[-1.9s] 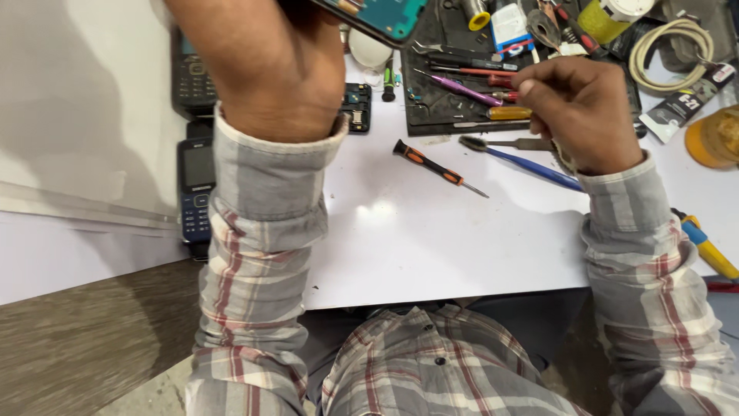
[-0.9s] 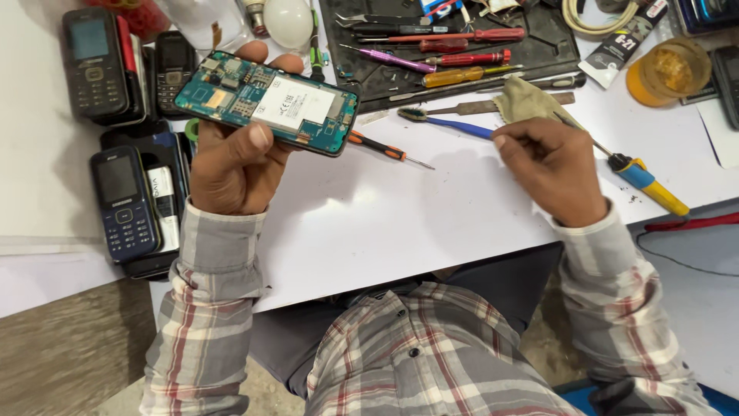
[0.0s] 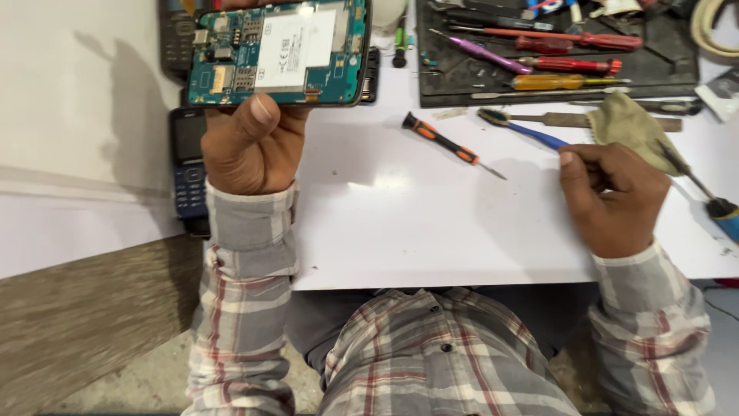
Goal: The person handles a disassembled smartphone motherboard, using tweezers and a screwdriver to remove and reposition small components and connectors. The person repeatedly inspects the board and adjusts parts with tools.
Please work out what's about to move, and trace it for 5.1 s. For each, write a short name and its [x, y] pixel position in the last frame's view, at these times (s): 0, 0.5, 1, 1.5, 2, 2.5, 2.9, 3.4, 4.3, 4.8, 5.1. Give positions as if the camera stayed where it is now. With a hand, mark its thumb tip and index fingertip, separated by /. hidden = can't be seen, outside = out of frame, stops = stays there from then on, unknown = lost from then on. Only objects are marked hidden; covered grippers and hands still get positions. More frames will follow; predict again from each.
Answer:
opened smartphone with green motherboard: [278, 53] [242, 51] [178, 75] [250, 73] [351, 87] [349, 78] [374, 7] [431, 63] [400, 60] [399, 63] [385, 64]
black curved-tip tweezers: [487, 16] [487, 16] [487, 16] [487, 16] [506, 12] [530, 7] [555, 1] [528, 125] [506, 109] [488, 108] [476, 117]
left hand: [265, 103]/[245, 35] [215, 103]/[213, 51] [89, 126]/[154, 33] [236, 128]/[222, 26] [367, 153]/[325, 27] [357, 135]/[328, 18] [357, 56]/outside [436, 117]/[434, 78] [410, 85]/[423, 84] [408, 81]/[420, 76] [398, 86]/[408, 82]
right hand: [564, 151]/[570, 154] [568, 156]/[572, 157] [567, 151]/[577, 153] [543, 113]/[545, 96] unknown

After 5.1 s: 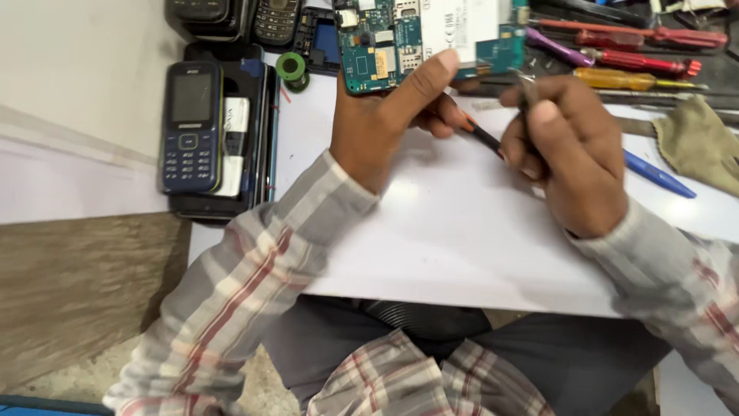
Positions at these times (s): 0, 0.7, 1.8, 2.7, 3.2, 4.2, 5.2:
opened smartphone with green motherboard: [432, 35] [437, 56] [438, 62] [433, 64] [434, 66] [433, 65] [439, 71]
black curved-tip tweezers: [528, 113] [528, 125] [515, 130] [515, 126] [512, 125] stops
left hand: [445, 61]/[455, 62] [456, 92]/[461, 96] [456, 98]/[460, 99] [455, 99]/[461, 96] [456, 101]/[462, 99] [451, 97]/[460, 96] [455, 105]/[464, 101]
right hand: [548, 108]/[516, 107] [542, 128]/[522, 141] [531, 135]/[510, 145] [531, 133]/[510, 143] [528, 132]/[508, 146] [529, 134]/[509, 145] [525, 137]/[507, 152]

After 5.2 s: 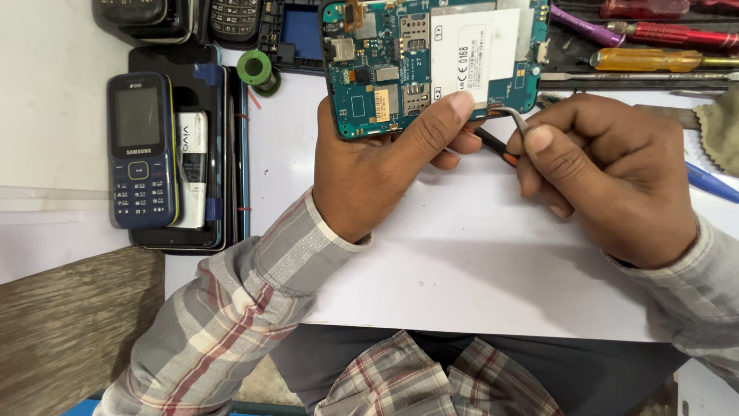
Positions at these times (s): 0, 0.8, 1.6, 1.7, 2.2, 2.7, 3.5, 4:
opened smartphone with green motherboard: [433, 62] [426, 56] [430, 59] [431, 59] [433, 61] [431, 60] [430, 55] [497, 75]
black curved-tip tweezers: [522, 127] [528, 121] [524, 124] [524, 124] [524, 134] [525, 129] [593, 111] [647, 97]
left hand: [455, 105]/[466, 97] [449, 98]/[461, 91] [453, 104]/[464, 93] [453, 103]/[464, 92] [449, 101]/[461, 96] [447, 97]/[459, 95] [447, 96]/[459, 93] [489, 134]/[486, 125]
right hand: [540, 136]/[518, 151] [547, 129]/[523, 144] [541, 132]/[520, 150] [541, 132]/[522, 152] [540, 145]/[526, 154] [538, 149]/[531, 140] [551, 143]/[554, 119] [573, 109]/[566, 109]

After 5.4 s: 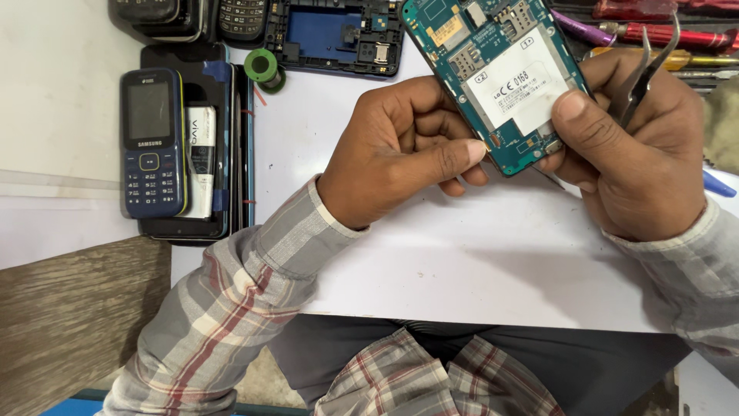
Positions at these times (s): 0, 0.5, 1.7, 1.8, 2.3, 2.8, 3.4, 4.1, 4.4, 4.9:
opened smartphone with green motherboard: [499, 69] [499, 69] [497, 76] [497, 76] [492, 78] [496, 76] [489, 71] [481, 147] [489, 173] [492, 143]
black curved-tip tweezers: [637, 90] [637, 97] [623, 123] [622, 125] [613, 134] [625, 116] [603, 113] [599, 95] [593, 97] [590, 76]
left hand: [476, 148]/[484, 120] [474, 147]/[484, 119] [472, 152]/[480, 120] [470, 153]/[480, 120] [467, 153]/[474, 121] [466, 139]/[474, 116] [450, 112]/[468, 85] [463, 144]/[478, 139] [477, 168]/[491, 160] [479, 136]/[494, 126]
right hand: [574, 100]/[565, 108] [568, 111]/[565, 107] [557, 124]/[573, 110] [558, 123]/[571, 108] [546, 132]/[567, 118] [560, 121]/[564, 113] [558, 122]/[545, 115] [559, 114]/[555, 70] [553, 105]/[546, 88] [561, 84]/[549, 71]

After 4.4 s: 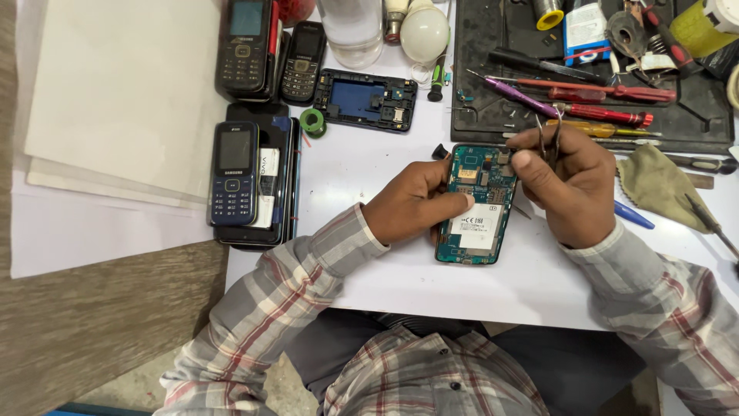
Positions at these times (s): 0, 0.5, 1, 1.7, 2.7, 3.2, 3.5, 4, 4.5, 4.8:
opened smartphone with green motherboard: [477, 205] [479, 183] [476, 168] [450, 136] [407, 141] [385, 143] [391, 145] [411, 160] [433, 163] [433, 163]
black curved-tip tweezers: [550, 154] [546, 142] [539, 143] [553, 136] [515, 163] [527, 158] [524, 199] stops
black and orange screwdriver: [479, 181] [479, 181] [479, 181] [479, 181] [479, 181] [479, 181] [476, 189] [583, 163] [567, 192] [569, 187]
left hand: [468, 201]/[479, 195] [470, 177]/[481, 170] [473, 160]/[484, 151] [432, 137]/[448, 123] [406, 141]/[422, 109] [362, 115]/[393, 105] [369, 116]/[407, 112] [412, 153]/[438, 119] [439, 169]/[454, 123] [442, 171]/[454, 124]
right hand: [521, 158]/[518, 145] [527, 143]/[519, 133] [522, 144]/[514, 140] [563, 131]/[532, 133] [510, 165]/[515, 153] [519, 160]/[529, 141] [480, 192]/[499, 178] [601, 157]/[589, 151] [556, 191]/[558, 168] [553, 183]/[555, 165]

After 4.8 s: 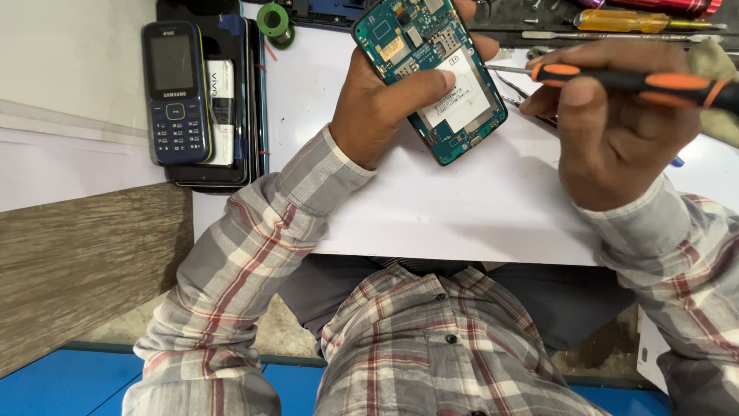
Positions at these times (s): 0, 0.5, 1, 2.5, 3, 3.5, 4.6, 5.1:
opened smartphone with green motherboard: [430, 74] [432, 76] [437, 77] [443, 91] [445, 95] [447, 99] [450, 120] [458, 122]
black and orange screwdriver: [624, 81] [639, 42] [632, 87] [589, 29] [675, 52] [666, 71] [685, 67] [681, 80]
left hand: [441, 84]/[457, 17] [443, 90]/[459, 21] [450, 90]/[463, 21] [464, 110]/[473, 45] [465, 117]/[481, 50] [468, 120]/[482, 55] [467, 144]/[499, 86] [482, 147]/[501, 80]
right hand: [583, 90]/[586, 67] [619, 58]/[588, 44] [571, 96]/[587, 64] [622, 27]/[575, 48] [630, 73]/[625, 41] [580, 90]/[596, 52] [608, 93]/[618, 54] [590, 92]/[610, 59]

